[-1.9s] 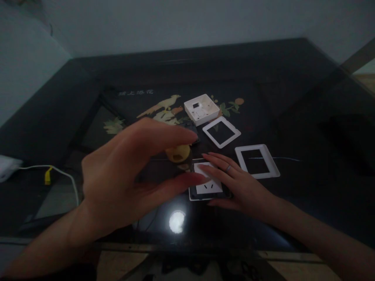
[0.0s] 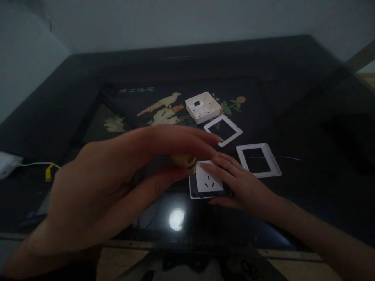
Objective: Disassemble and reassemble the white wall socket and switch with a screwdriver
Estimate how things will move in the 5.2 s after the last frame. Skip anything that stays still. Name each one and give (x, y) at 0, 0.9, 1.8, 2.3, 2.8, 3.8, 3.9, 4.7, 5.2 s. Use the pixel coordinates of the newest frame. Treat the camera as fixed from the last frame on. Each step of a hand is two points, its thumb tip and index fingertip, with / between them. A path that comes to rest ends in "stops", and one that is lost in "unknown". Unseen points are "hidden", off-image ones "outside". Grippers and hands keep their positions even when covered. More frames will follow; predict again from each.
left hand: (183, 163)/(209, 149) (177, 158)/(211, 136) (189, 157)/(207, 142) (180, 152)/(195, 137) unknown
right hand: (209, 198)/(200, 166) (209, 198)/(200, 166) (210, 198)/(200, 166) (210, 198)/(200, 165) (210, 198)/(201, 166) (210, 198)/(201, 166) (210, 197)/(201, 166) (210, 199)/(199, 165) (220, 181)/(213, 155)

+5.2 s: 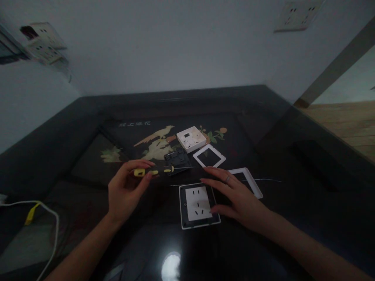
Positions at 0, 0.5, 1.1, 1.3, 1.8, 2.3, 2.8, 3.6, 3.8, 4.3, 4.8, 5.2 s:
yellow and black screwdriver: (159, 171) (163, 175) (165, 180) (166, 180) (166, 180) (169, 180) (171, 180) (168, 181) stops
wide white socket cover frame: (243, 183) (243, 183) (240, 183) (239, 180) (236, 178) (236, 178) (237, 179) (244, 180) (227, 206) (202, 188) (199, 185) (180, 220)
left hand: (151, 170)/(149, 168) (158, 179)/(158, 175) (160, 185)/(163, 178) (161, 187)/(164, 176) (162, 188)/(165, 175) (163, 187)/(168, 179) (165, 188)/(171, 183) (170, 195)/(179, 187) (179, 194)/(187, 174) (183, 187)/(184, 188) (183, 190)/(180, 191) (184, 193)/(192, 196)
right hand: (209, 207)/(201, 181) (240, 160)/(234, 151) (244, 201)/(226, 170) (238, 194)/(226, 166) (235, 192)/(226, 164) (236, 197)/(225, 165) (242, 160)/(236, 153) (245, 197)/(238, 167) (267, 216)/(213, 205) (240, 172)/(209, 188) (225, 185)/(207, 186) (219, 201)/(207, 188)

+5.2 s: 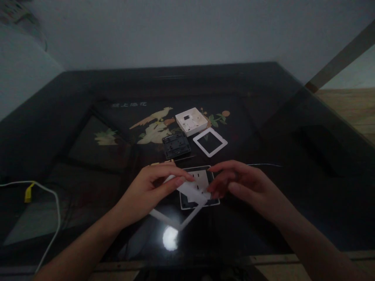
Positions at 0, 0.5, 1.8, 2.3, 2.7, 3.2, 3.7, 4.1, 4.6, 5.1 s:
wide white socket cover frame: (180, 203) (183, 208) (201, 186) stops
left hand: (184, 177)/(193, 181) (195, 194)/(198, 180) (192, 210)/(194, 165) (190, 213)/(194, 167) (192, 217)/(194, 167) (192, 211)/(195, 166) (192, 214)/(194, 167) (192, 205)/(194, 168) stops
right hand: (222, 186)/(209, 173) (200, 217)/(204, 215) (219, 202)/(214, 169) (215, 207)/(201, 177) (215, 204)/(201, 176) (216, 202)/(201, 176) (216, 203)/(202, 169) (210, 201)/(202, 169) stops

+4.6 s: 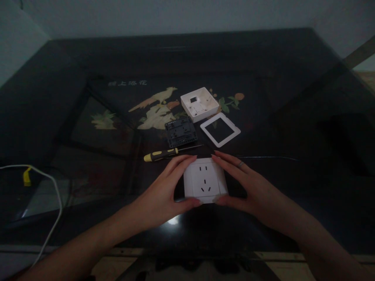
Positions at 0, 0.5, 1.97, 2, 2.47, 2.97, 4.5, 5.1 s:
white five-hole wall socket: (205, 181) (205, 181) (205, 181) (205, 181) (205, 182) (243, 159) (273, 107) (273, 108)
wide white socket cover frame: (205, 181) (205, 181) (205, 180) (205, 180) (205, 182) (241, 158) (275, 104) (276, 106)
left hand: (198, 199)/(198, 159) (199, 200)/(198, 159) (192, 200)/(194, 157) (192, 200)/(194, 156) (194, 202)/(200, 160) (227, 181)/(235, 135) unknown
right hand: (216, 197)/(211, 159) (215, 197)/(210, 160) (216, 195)/(209, 156) (216, 197)/(209, 156) (211, 209)/(203, 158) (251, 180)/(250, 134) (291, 106)/(290, 100) (217, 101)/(216, 93)

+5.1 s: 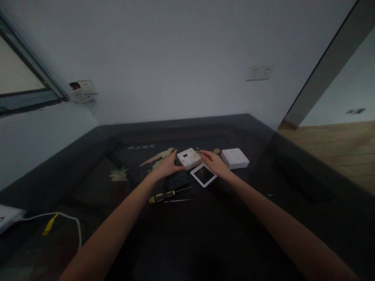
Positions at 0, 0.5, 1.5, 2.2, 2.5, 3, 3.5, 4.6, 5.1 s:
yellow and black screwdriver: (168, 194) (168, 194) (168, 194) (168, 194) (168, 194) (168, 194) (168, 194) (168, 194) (189, 186)
white square mounting box: (189, 158) (187, 157) (197, 221) (195, 217) stops
dark grey switch module: (178, 180) (178, 180) (178, 180) (178, 180) (178, 180) (179, 178) (170, 167) (154, 177) (161, 183)
white rectangular switch rocker: hidden hidden hidden hidden hidden hidden hidden (159, 174) (166, 182)
right hand: (198, 156)/(198, 151) (196, 160)/(195, 148) (207, 251)/(196, 198) (210, 191)/(203, 181) (190, 172)/(189, 172) (181, 173)/(185, 171) (176, 171)/(181, 171) unknown

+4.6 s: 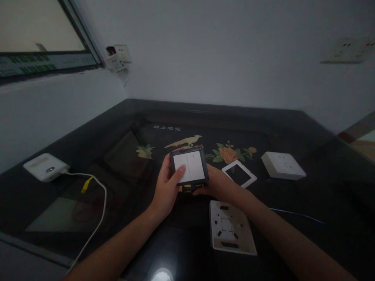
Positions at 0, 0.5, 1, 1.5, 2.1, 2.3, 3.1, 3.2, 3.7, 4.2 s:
yellow and black screwdriver: (193, 187) (228, 188) (294, 190) (306, 196) (304, 206) (309, 209) (299, 235) (292, 236) (281, 239) (290, 230)
dark grey switch module: (189, 167) (198, 177) (210, 189) (223, 211) (224, 211) (225, 211) (229, 221) stops
white rectangular switch rocker: (196, 165) (203, 177) (216, 188) (231, 212) (231, 210) (233, 211) (235, 221) (235, 222) (234, 218) (217, 178)
left hand: (184, 164)/(180, 152) (194, 172)/(188, 151) (216, 210)/(204, 166) (228, 235)/(220, 185) (228, 237)/(221, 185) (230, 240)/(224, 190) (236, 246)/(241, 204) (236, 243)/(242, 205) (237, 236)/(238, 202) (221, 189)/(219, 169)

